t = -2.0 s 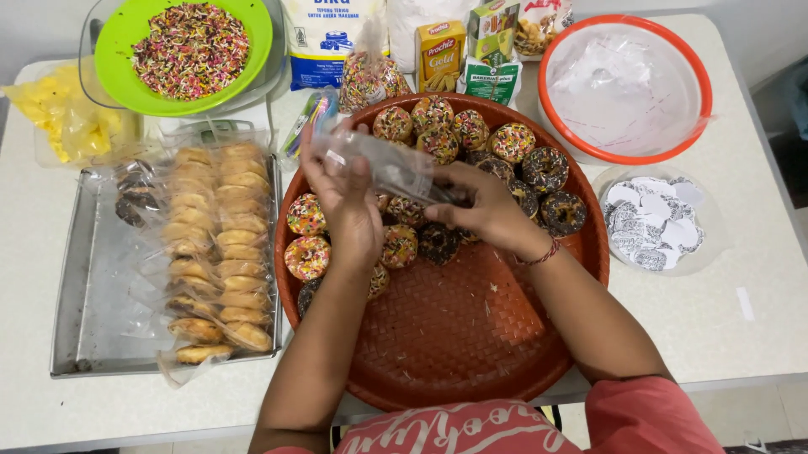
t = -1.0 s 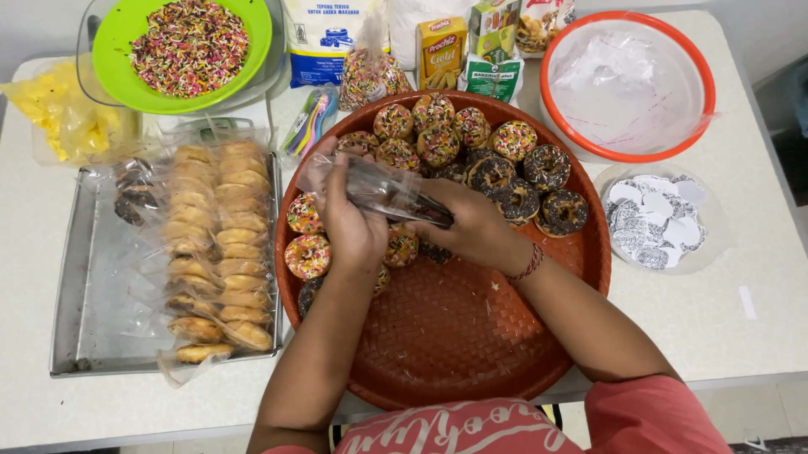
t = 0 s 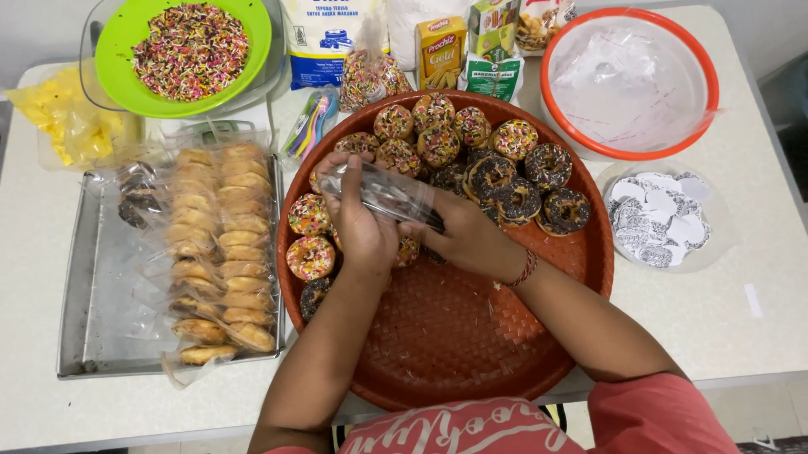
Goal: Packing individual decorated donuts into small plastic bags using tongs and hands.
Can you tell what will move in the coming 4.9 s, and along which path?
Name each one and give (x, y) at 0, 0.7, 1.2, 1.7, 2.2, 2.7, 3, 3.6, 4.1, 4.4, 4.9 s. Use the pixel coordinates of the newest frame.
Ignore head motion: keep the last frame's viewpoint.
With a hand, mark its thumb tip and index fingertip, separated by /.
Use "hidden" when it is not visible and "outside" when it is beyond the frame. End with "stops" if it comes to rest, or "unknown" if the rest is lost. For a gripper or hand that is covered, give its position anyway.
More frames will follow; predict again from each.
metal tongs: (398, 204) (564, 191) (551, 206) (459, 188) (441, 188) (440, 182) (437, 175) (434, 170) stops
small clear plastic bag: (376, 192) (345, 182) (343, 180) (318, 150) (328, 161) (329, 161) (338, 159) (357, 151) (361, 148) (364, 147) (359, 141)
chocolate sprinkle donut: (489, 178) (489, 178) (486, 177) (380, 182) (375, 182) (379, 169) (374, 159) (373, 150) stops
left hand: (349, 161)/(341, 161) (302, 162)/(303, 163) (298, 160)/(306, 159) (259, 134)/(265, 126) (275, 142)/(279, 131) (283, 140)/(283, 127) (297, 138)/(287, 125) (326, 143)/(296, 119) (336, 140)/(319, 111) (339, 139)/(321, 113) (353, 138)/(315, 118)
right hand: (393, 222)/(393, 182) (576, 226)/(584, 180) (563, 240)/(572, 196) (485, 215)/(478, 169) (465, 216)/(459, 176) (464, 206)/(459, 174) (460, 205)/(458, 170) (452, 202)/(461, 160) stops

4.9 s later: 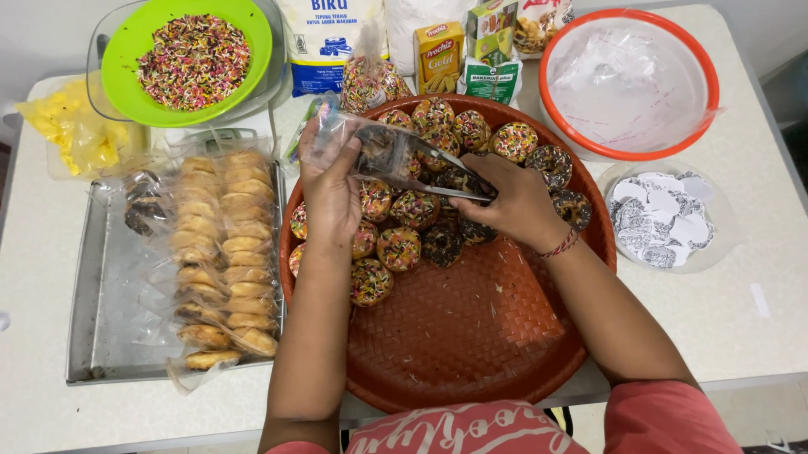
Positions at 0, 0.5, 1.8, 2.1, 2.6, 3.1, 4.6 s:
small clear plastic bag: (360, 145) (356, 146) (365, 142) (366, 142) (376, 146) (310, 153) (147, 220)
chocolate sprinkle donut: (371, 148) (362, 143) (357, 140) (356, 141) (357, 144) (290, 147) hidden
left hand: (354, 142)/(316, 122) (350, 142)/(309, 124) (359, 141)/(322, 122) (366, 143)/(328, 123) (380, 149)/(342, 127) (308, 162)/(292, 150) (129, 228)/(130, 203)

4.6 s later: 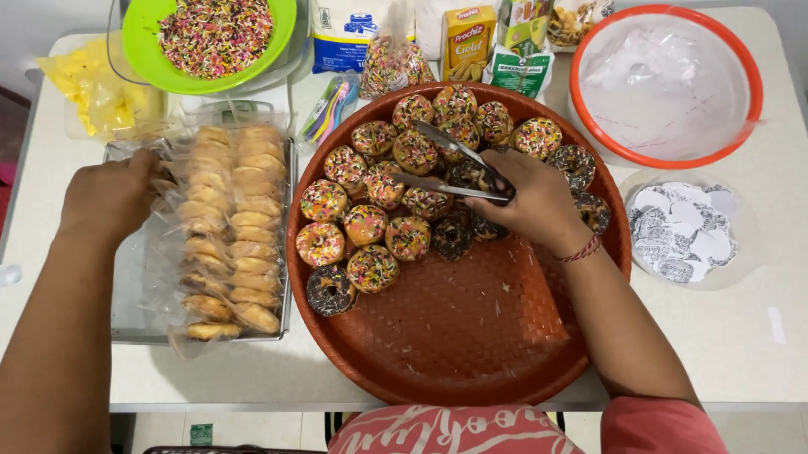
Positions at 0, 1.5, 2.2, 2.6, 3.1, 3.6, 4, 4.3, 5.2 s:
metal tongs: (460, 169) (485, 172) stops
small clear plastic bag: hidden (633, 102) (463, 199) (455, 182) (459, 175) (461, 166) (461, 166) (462, 161) (473, 178)
left hand: (144, 192)/(147, 167) (431, 213)/(440, 206) (464, 200)/(462, 167) (450, 176)/(448, 190) (439, 174)/(451, 172) (452, 171)/(439, 182) (447, 171)/(445, 166) (433, 156)/(439, 158) (431, 151)/(429, 126)
right hand: (470, 203)/(483, 156) (636, 95)/(626, 97) (494, 163)/(481, 188) (476, 170)/(473, 159) (478, 173)/(474, 157) (460, 185)/(464, 179) (482, 170)/(479, 164) (460, 187)/(461, 159) (435, 218)/(434, 177)

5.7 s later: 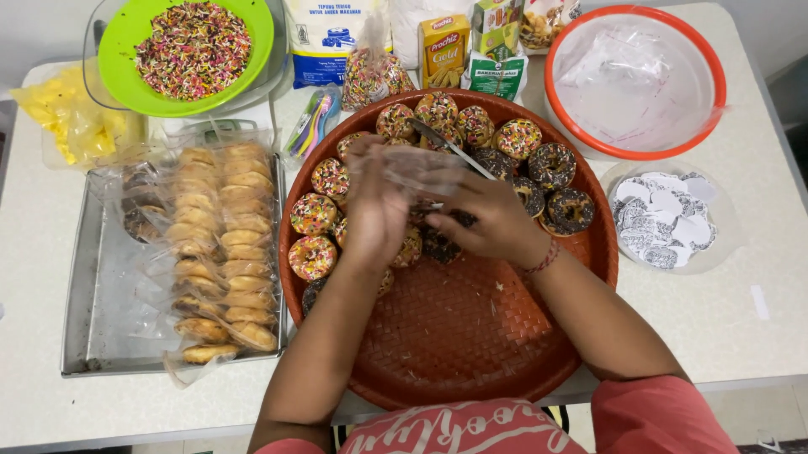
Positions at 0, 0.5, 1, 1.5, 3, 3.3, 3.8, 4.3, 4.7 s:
metal tongs: (465, 170) (454, 177) (439, 171) (503, 294) (427, 185) (444, 190) (445, 183) (444, 180) (446, 176)
small clear plastic bag: (410, 170) (341, 144) (340, 145) (337, 148) (325, 145) (330, 143) (347, 141) (353, 146) (360, 142)
chocolate sprinkle donut: (442, 245) (442, 245) (442, 245) (442, 245) (375, 168) (380, 171) (389, 159) (381, 155) (382, 147)
left hand: (371, 150)/(376, 140) (294, 144)/(306, 137) (288, 147)/(303, 137) (287, 148)/(305, 141) (273, 145)/(289, 136) (279, 143)/(291, 134) (311, 140)/(302, 130) (326, 142)/(305, 134) (336, 140)/(319, 126)
right hand: (424, 216)/(413, 186) (459, 217)/(458, 143) (467, 204)/(464, 155) (526, 333)/(542, 299) (462, 217)/(462, 180) (474, 220)/(467, 184) (463, 219)/(467, 180) (467, 210)/(472, 170) (466, 209)/(472, 166)

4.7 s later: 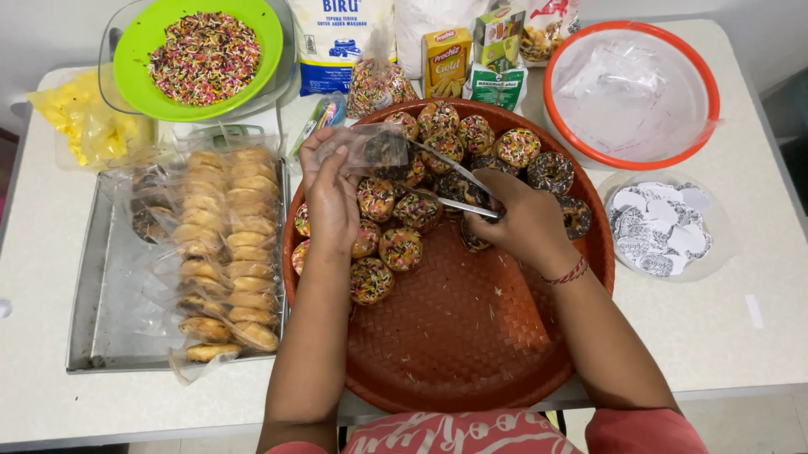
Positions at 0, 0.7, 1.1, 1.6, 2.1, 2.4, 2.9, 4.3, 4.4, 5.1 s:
small clear plastic bag: (365, 149) (387, 137) (385, 132) (386, 133) (391, 138) (397, 138) (403, 140) (158, 226) stops
chocolate sprinkle donut: (386, 154) (392, 144) (386, 141) (382, 137) (384, 138) (383, 139) (380, 137) (152, 229) stops
left hand: (342, 147)/(326, 133) (367, 159)/(351, 125) (376, 154)/(356, 125) (370, 144)/(356, 117) (366, 143)/(358, 119) (374, 147)/(364, 118) (386, 154)/(371, 129) (126, 251)/(147, 215) (127, 248)/(150, 213) (124, 228)/(123, 180)

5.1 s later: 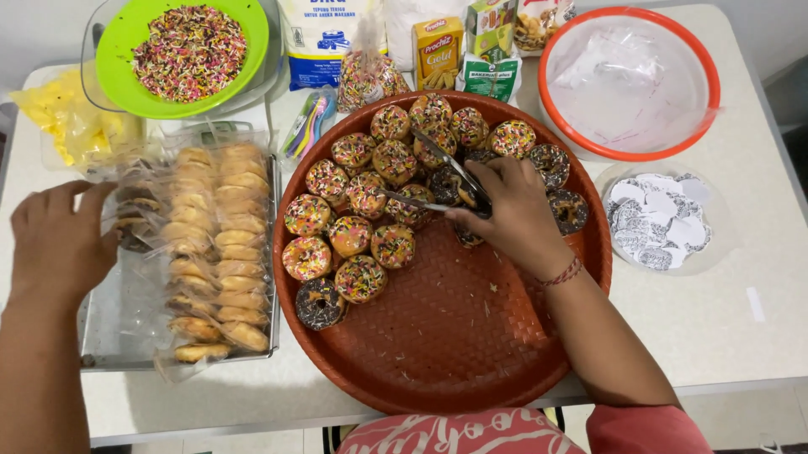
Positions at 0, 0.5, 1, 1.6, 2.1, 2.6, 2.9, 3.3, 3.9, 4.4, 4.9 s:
metal tongs: (444, 183) (453, 188) (453, 188) (453, 188) (453, 188) (453, 188) (453, 188) (443, 179) (437, 169) (427, 165) (425, 163)
small clear plastic bag: hidden hidden (599, 104) (601, 91) (458, 167) (437, 162) (425, 161) (384, 154) (371, 143) (347, 131) (358, 125)
left hand: (111, 235)/(108, 185) (168, 206)/(161, 176) (312, 223)/(302, 199) (362, 196)/(330, 153) (454, 187)/(428, 146) (451, 185)/(449, 174) (431, 169)/(432, 177) (366, 139)/(398, 158) (357, 139)/(369, 125) (348, 143)/(343, 141) (367, 143)/(364, 135)
right hand: (451, 216)/(470, 163) (591, 127)/(602, 97) (605, 113)/(596, 113) (599, 71)/(594, 78) (466, 140)/(461, 149) (462, 148)/(452, 158) (471, 142)/(455, 162) (446, 206)/(464, 150) (455, 202)/(454, 153) (452, 187)/(446, 164) (450, 187)/(438, 168)

